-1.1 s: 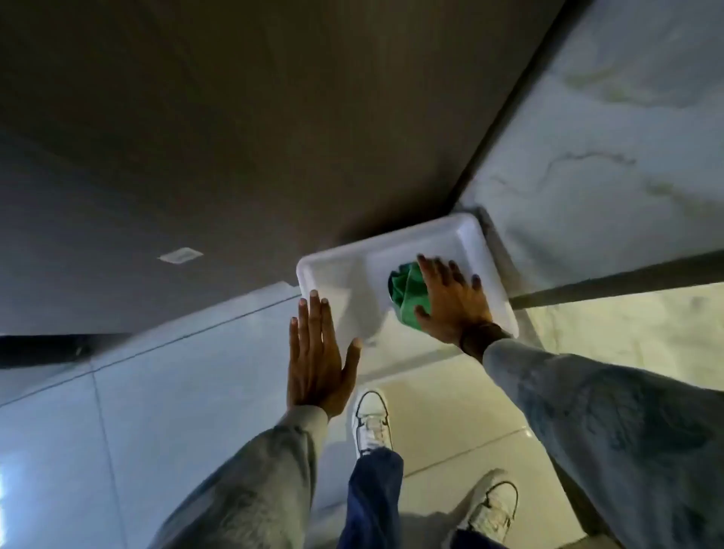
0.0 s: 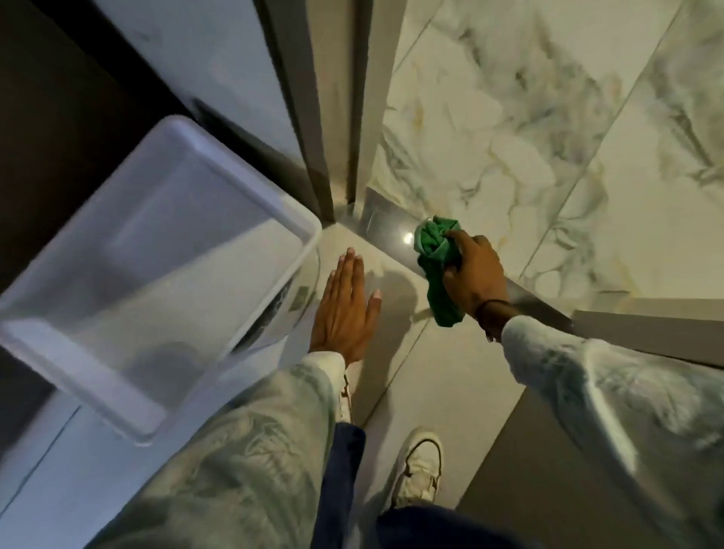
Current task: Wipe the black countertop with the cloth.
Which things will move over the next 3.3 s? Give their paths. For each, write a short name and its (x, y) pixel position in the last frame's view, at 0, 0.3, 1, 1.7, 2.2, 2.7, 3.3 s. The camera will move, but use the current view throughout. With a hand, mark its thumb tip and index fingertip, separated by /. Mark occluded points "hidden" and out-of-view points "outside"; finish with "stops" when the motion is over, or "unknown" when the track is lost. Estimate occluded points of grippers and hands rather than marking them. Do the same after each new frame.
green cloth: (439, 267) (381, 230) (403, 207) (466, 264) (537, 319) (438, 243) (448, 345)
left hand: (375, 291)/(354, 256) (355, 269)/(333, 249) (352, 259)/(333, 238) (352, 260)/(334, 238) (352, 260)/(333, 239) (353, 261)/(334, 238) (374, 327)/(354, 287)
right hand: (448, 265)/(446, 236) (384, 225)/(395, 201) (379, 212)/(396, 194) (446, 274)/(461, 256) (519, 303)/(543, 306) (415, 242)/(436, 226) (429, 324)/(430, 318)

